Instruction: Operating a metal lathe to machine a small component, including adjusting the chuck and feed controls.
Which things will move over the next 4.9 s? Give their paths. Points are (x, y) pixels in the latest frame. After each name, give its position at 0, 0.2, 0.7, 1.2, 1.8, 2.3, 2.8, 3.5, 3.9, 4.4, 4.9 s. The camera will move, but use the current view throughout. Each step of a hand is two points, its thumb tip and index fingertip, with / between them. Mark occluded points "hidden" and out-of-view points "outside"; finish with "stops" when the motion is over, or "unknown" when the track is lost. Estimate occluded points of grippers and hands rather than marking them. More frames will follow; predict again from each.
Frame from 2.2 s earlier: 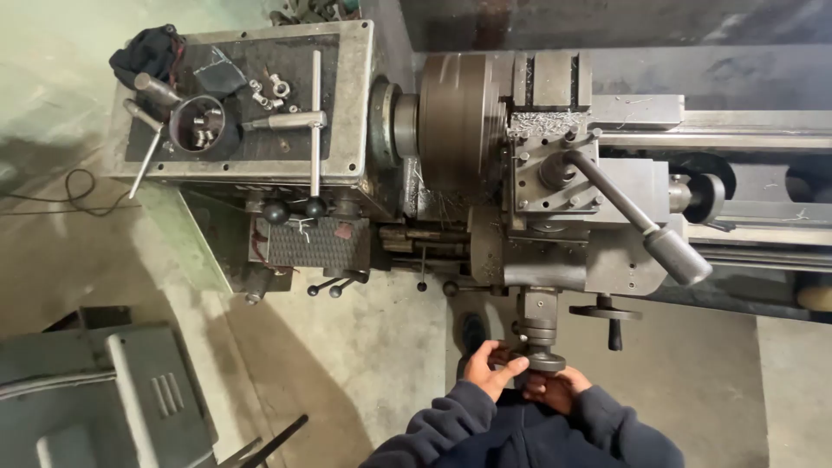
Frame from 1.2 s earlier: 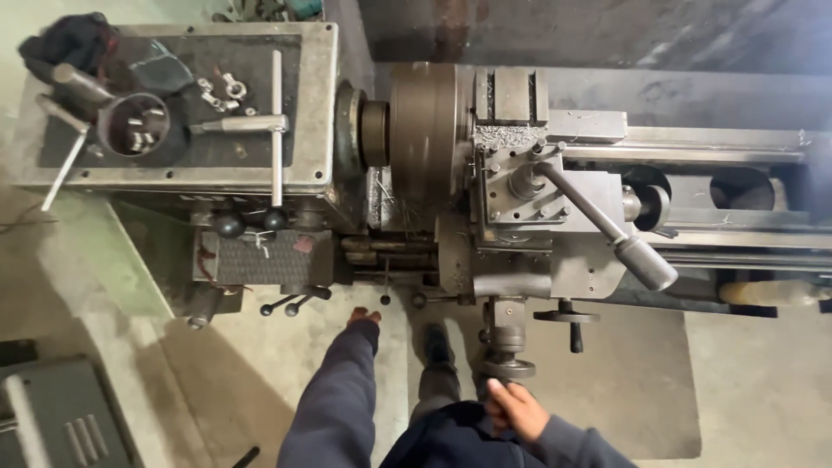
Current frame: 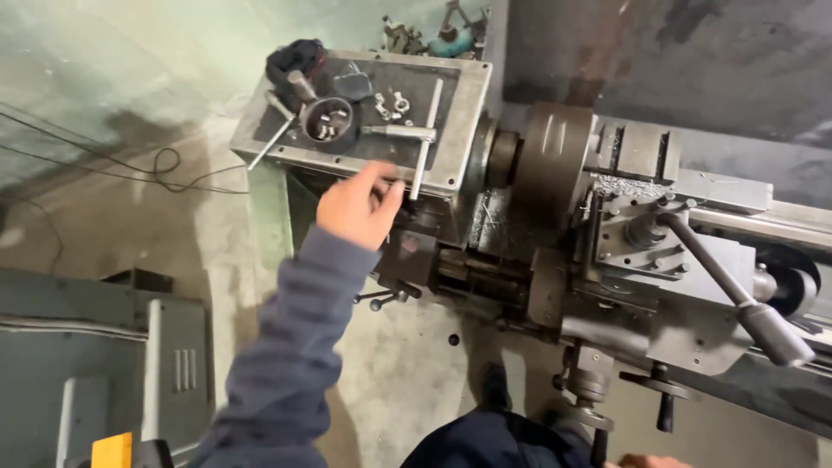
T-handle chuck key: (416, 134) (430, 140) (400, 98) (547, 119) (570, 124) (565, 80) (558, 115) (578, 88) stops
small metal bushing: hidden hidden hidden (591, 177) (591, 177) (580, 177) (577, 184) (653, 222) (579, 231) (531, 222) hidden
left hand: (406, 193)/(398, 177) (443, 166)/(416, 138) (411, 120)/(391, 101) (546, 125)/(534, 114) (569, 130)/(554, 121) (567, 82)/(538, 79) (599, 74)/(570, 59) (625, 245)/(632, 215) (565, 247)/(575, 221) (530, 244)/(531, 222) (358, 136)/(349, 126)

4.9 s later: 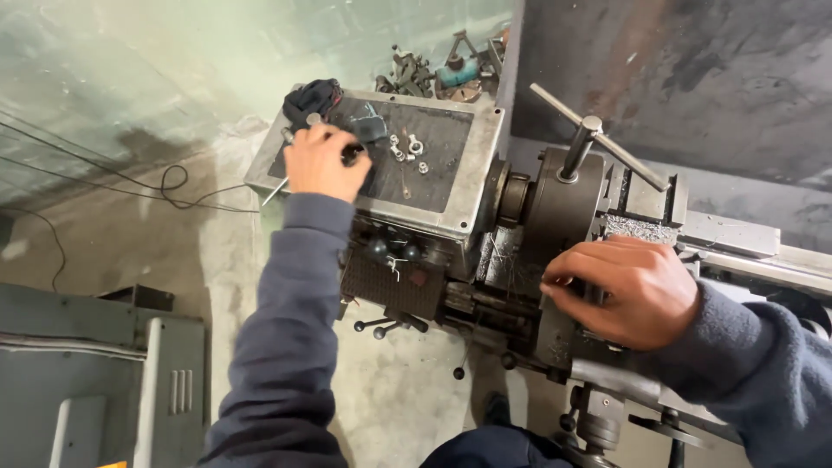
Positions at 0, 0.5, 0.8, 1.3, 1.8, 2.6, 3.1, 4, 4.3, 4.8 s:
T-handle chuck key: (586, 135) (586, 135) (586, 135) (586, 135) (586, 135) (602, 102) (567, 127) (578, 140) (571, 147) (547, 135)
thin spindle lever with ball knob: (459, 373) (459, 373) (459, 373) (459, 373) (459, 373) (459, 373) (459, 373) (459, 373) (459, 373) (457, 351)
small metal bushing: hidden hidden (566, 241) (685, 256) (601, 204) (583, 203) (583, 202) (591, 217) stops
left hand: (365, 159)/(356, 148) (436, 178)/(428, 162) (533, 242)/(552, 223) (640, 281)/(678, 264) (591, 124)/(579, 105) (564, 112)/(585, 121) (595, 116)/(549, 95) (610, 130)/(592, 133) (597, 143)/(589, 148) (457, 341)/(459, 337)
right hand: (553, 291)/(554, 277) (546, 276)/(543, 260) (555, 252)/(550, 238) (657, 281)/(641, 263) (600, 213)/(597, 204) (578, 222)/(572, 218) (578, 223)/(574, 218) (615, 212)/(600, 212) (652, 181)/(633, 176) (541, 133)/(568, 122)

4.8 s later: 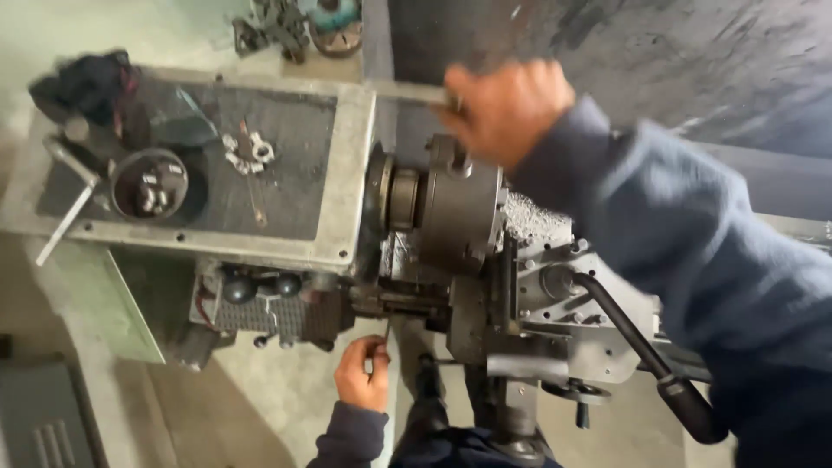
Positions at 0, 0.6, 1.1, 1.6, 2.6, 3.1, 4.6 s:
T-handle chuck key: (446, 101) outside (713, 359) (637, 317) (650, 295) stops
thin spindle lever with ball knob: (383, 354) (384, 347) (402, 358) stops
left hand: (381, 346)/(382, 340) (385, 344)/(383, 340) (495, 403)/(519, 423) (525, 434)/(519, 449) outside (538, 449)/(538, 448) (506, 434)/(496, 388)
right hand: (434, 105)/(467, 86) outside (702, 385)/(705, 366) (618, 320)/(618, 302) (604, 406)/(604, 398) (502, 424)/(507, 397) (526, 410)/(505, 419)

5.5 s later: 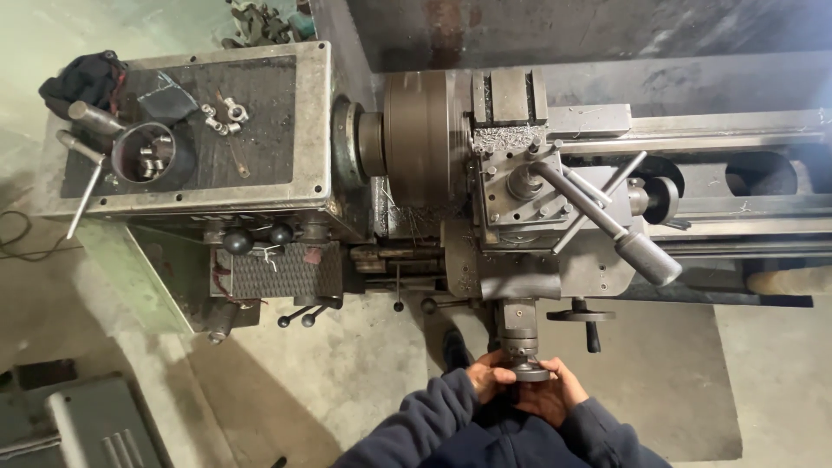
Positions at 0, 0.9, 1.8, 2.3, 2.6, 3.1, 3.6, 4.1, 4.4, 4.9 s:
left hand: (510, 378)/(530, 354) (519, 374)/(513, 347) (532, 377)/(522, 352) (504, 370)/(524, 348) (513, 373)/(528, 348) (533, 377)/(524, 347) (519, 380)/(501, 347) (503, 370)/(486, 347) (474, 361)/(471, 348) (443, 354)/(443, 348)
right hand: (543, 360)/(517, 366) (544, 362)/(509, 373) (545, 369)/(515, 379) (556, 360)/(515, 365) (555, 357)/(519, 376) (533, 401)/(548, 367) (540, 403)/(527, 385) (518, 404)/(509, 397) (515, 411)/(518, 408) (487, 399)/(484, 396)

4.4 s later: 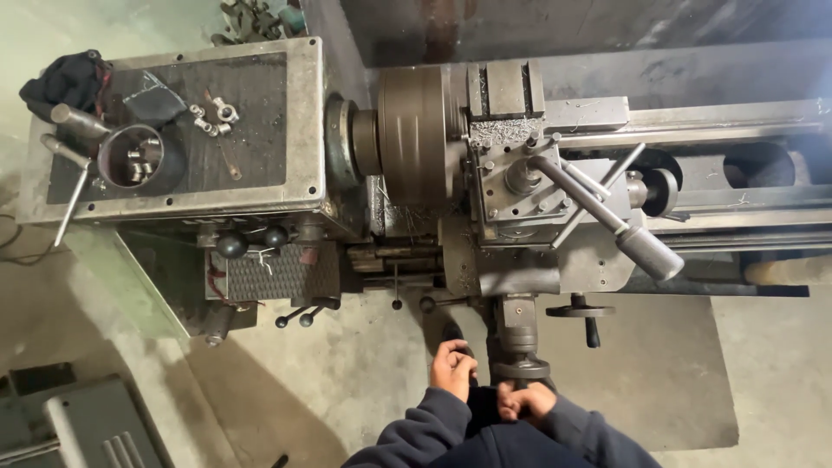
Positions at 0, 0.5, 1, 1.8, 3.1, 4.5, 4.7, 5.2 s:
T-handle chuck key: (597, 192) (597, 192) (597, 192) (597, 192) (594, 214) (403, 157) (399, 139) (422, 51)
thin spindle lever with ball knob: (397, 304) (397, 304) (397, 304) (400, 300) (393, 327) (402, 336) stops
left hand: (470, 358)/(466, 345) (439, 351)/(438, 345) (436, 349)/(436, 345) (406, 303)/(384, 293) (397, 330)/(396, 321) (390, 151)/(387, 143) (402, 150)/(400, 148) (426, 59)/(398, 49)
right hand: (511, 406)/(514, 403) (484, 395)/(480, 391) (530, 394)/(530, 390) (514, 388)/(515, 391) (605, 234)/(586, 214) (596, 202)/(599, 182) (542, 182)/(540, 154) (406, 113)/(442, 24)

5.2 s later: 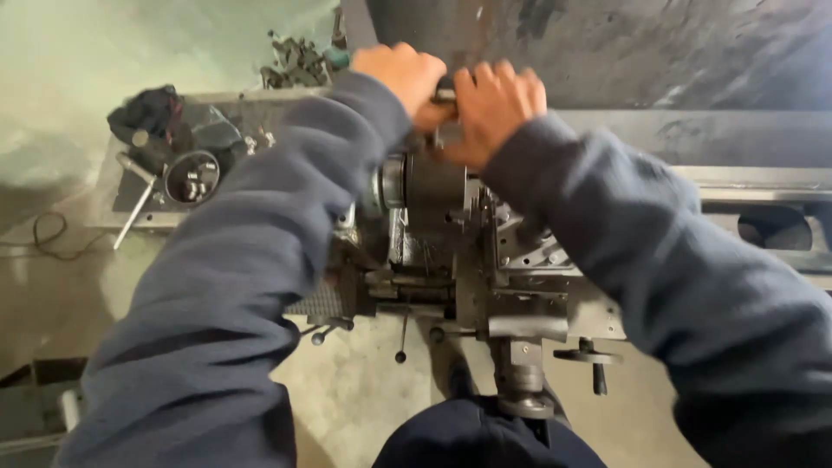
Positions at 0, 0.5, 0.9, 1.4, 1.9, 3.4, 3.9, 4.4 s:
T-handle chuck key: (443, 100) (419, 114) (423, 117) (423, 117) (423, 117) (435, 99) (435, 84) (437, 118)
small metal bushing: (483, 181) (483, 181) (485, 182) (505, 302) hidden hidden hidden hidden
left hand: (447, 107)/(422, 95) (435, 160)/(393, 136) (658, 404)/(650, 398) (501, 323)/(492, 290) (223, 188)/(204, 180) (445, 93)/(398, 94) (549, 146)/(509, 119) (424, 119)/(454, 95)
right hand: (426, 155)/(463, 79) (498, 132)/(501, 104) (491, 186)/(488, 184) (535, 311)/(534, 296) (475, 298)/(474, 280) (496, 191)/(491, 186) (503, 190)/(496, 186) (504, 195)/(498, 190)

